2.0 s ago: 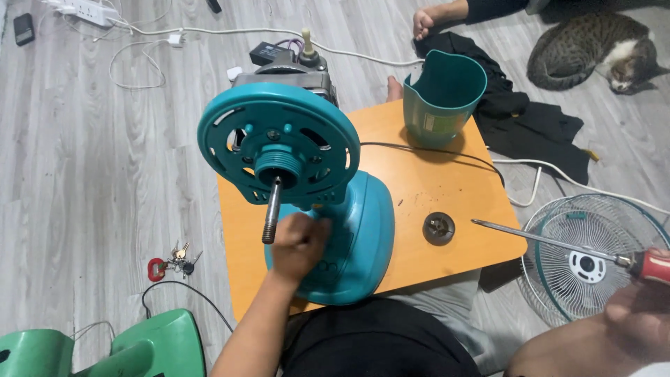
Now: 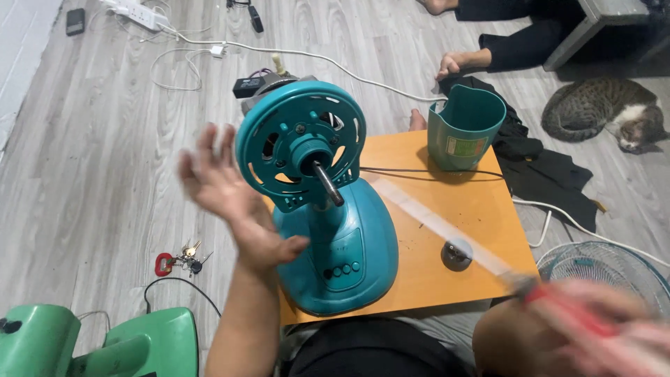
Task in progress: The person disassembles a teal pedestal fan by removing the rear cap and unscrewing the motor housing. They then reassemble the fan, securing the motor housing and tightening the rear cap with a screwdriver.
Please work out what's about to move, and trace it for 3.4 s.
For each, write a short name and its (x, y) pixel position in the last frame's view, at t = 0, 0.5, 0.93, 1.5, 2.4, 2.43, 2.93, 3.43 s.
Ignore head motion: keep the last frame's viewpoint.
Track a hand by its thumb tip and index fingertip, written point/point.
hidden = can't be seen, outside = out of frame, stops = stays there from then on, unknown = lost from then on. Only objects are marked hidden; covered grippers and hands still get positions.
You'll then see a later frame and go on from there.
teal pedestal fan: (319, 199) (319, 199) (309, 198) (311, 199) (306, 207) stops
screwdriver with American flag handle: (534, 291) (563, 192) (536, 315) (461, 288) (474, 247) stops
left hand: (295, 222)/(199, 150) (311, 234)/(187, 121) (314, 195)/(275, 146) (320, 194)/(284, 147) (324, 187)/(293, 138) stops
right hand: (574, 309)/(596, 301) (532, 190)/(599, 164) (591, 350)/(618, 348) (517, 364)/(525, 314) (584, 318)/(601, 339) (592, 324)/(606, 328) unknown

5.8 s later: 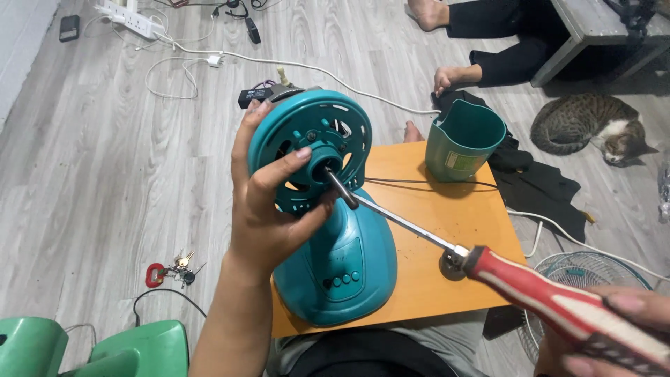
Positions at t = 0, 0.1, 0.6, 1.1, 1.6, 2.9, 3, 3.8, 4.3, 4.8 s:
screwdriver with American flag handle: (490, 268) (482, 258) (466, 246) (475, 243) (477, 253) (481, 273) (478, 280) (480, 268) (482, 268) (483, 290)
left hand: (333, 196)/(306, 157) (332, 193)/(304, 159) (324, 193)/(298, 153) (327, 192)/(298, 151) (326, 195)/(300, 154) (329, 196)/(303, 157) (331, 195)/(306, 157) (329, 196)/(302, 158) (323, 209)/(313, 184) (327, 211)/(310, 188)
right hand: (613, 308)/(544, 323) (534, 325)/(587, 325) (503, 294)/(592, 298) (521, 286)/(592, 296) (531, 306)/(595, 317) (547, 348)/(559, 332) (587, 349)/(553, 327) (539, 364)/(611, 316) (518, 320)/(610, 306) (573, 365)/(611, 342)

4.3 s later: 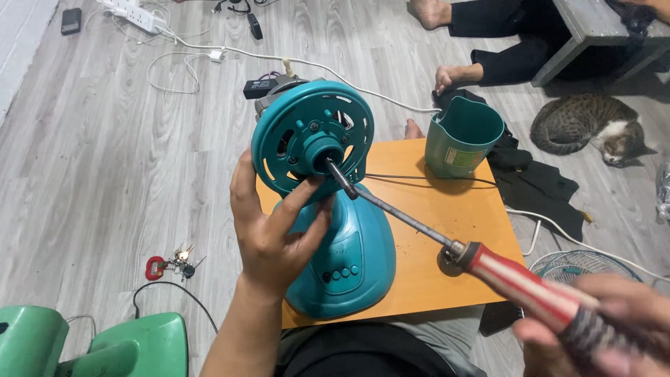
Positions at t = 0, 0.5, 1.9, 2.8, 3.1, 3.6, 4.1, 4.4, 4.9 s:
teal pedestal fan: (329, 199) (329, 195) (317, 196) (267, 184) (265, 181) (258, 184) (263, 182) (269, 181) (265, 194)
screwdriver with American flag handle: (484, 264) (483, 286) (543, 280) (571, 261) (569, 259) (538, 250) (539, 285) (547, 259) (569, 191)
left hand: (327, 203)/(317, 178) (330, 205)/(314, 181) (353, 193)/(321, 156) (300, 213)/(309, 184) (309, 220)/(323, 206) (308, 221)/(321, 218) (309, 221)/(326, 215) (309, 230)/(325, 223) (314, 242)/(329, 229)
right hand: (518, 315)/(610, 301) (572, 361)/(611, 338) (601, 345)/(633, 309) (629, 307)/(669, 316) (625, 297)/(669, 305) (583, 278)/(620, 286) (630, 304)/(660, 294) (645, 262)/(636, 246) (541, 194)/(549, 172)

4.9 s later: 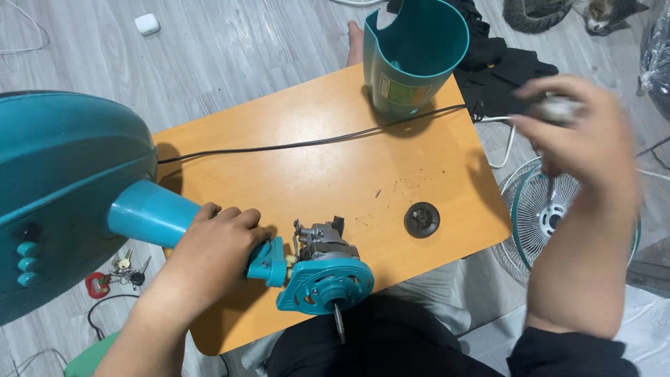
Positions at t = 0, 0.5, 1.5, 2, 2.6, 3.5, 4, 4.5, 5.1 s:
teal pedestal fan: (162, 218) (165, 221) (138, 270) (112, 278) (130, 262) (138, 256) (127, 249) (133, 251) (124, 246)
screwdriver with American flag handle: (557, 120) (489, 125) hidden hidden (271, 127) (131, 138) (412, 172) (548, 249) (463, 233)
black power cord: (319, 141) (328, 151) (280, 156) (255, 158) (176, 86) stops
left hand: (252, 255)/(268, 232) (248, 267)/(268, 237) (239, 296)/(252, 265) (219, 286)/(231, 252) (220, 267)/(239, 240) (220, 267)/(244, 231) (245, 241)/(238, 214) (249, 233)/(237, 212) (234, 226)/(265, 154)
right hand: (521, 129)/(531, 97) (473, 135)/(481, 126) unknown

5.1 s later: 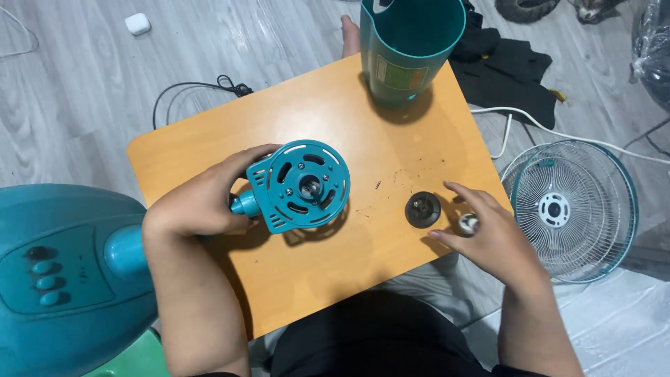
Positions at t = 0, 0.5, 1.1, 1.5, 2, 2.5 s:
screwdriver with American flag handle: (469, 223) (406, 223) (418, 213) (474, 192) (408, 229) (519, 236)
round black cap: (423, 209) (386, 216) (389, 203) (441, 178) (355, 211) (348, 217)
left hand: (241, 224)/(270, 150) (240, 222)/(260, 121) (230, 218)/(270, 131) (240, 215)/(264, 129) (247, 225)/(284, 164) (278, 213)/(286, 161)
right hand: (431, 242)/(446, 186) (386, 239)/(386, 196) (386, 231)/(391, 181) (436, 209)/(446, 159) (358, 239)/(359, 191) (575, 252)/(582, 254)

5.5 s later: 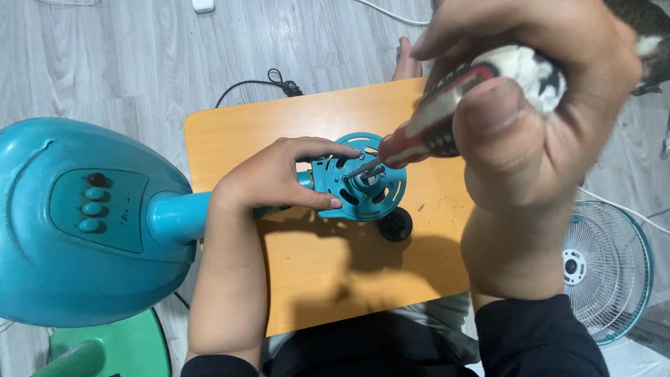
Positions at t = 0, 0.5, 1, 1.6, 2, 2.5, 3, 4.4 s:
screwdriver with American flag handle: hidden hidden (423, 133) (419, 125) (481, 123) (537, 164) (493, 149) (485, 189)
small metal screw: (344, 179) (343, 183) (340, 191) (341, 182) (348, 182) (352, 195) (342, 170) hidden
left hand: (331, 208)/(353, 157) (332, 206)/(353, 157) (333, 213)/(356, 166) (338, 196)/(342, 174) (336, 195)/(345, 178) (338, 199)/(349, 179) (341, 185)/(349, 173) (348, 176)/(355, 181)

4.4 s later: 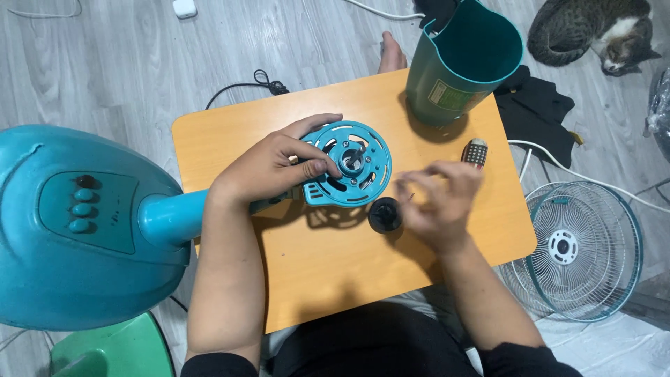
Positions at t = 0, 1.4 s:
left hand: (334, 168)/(341, 174) (331, 214)/(343, 163)
right hand: (398, 182)/(404, 174) (410, 200)/(409, 195)

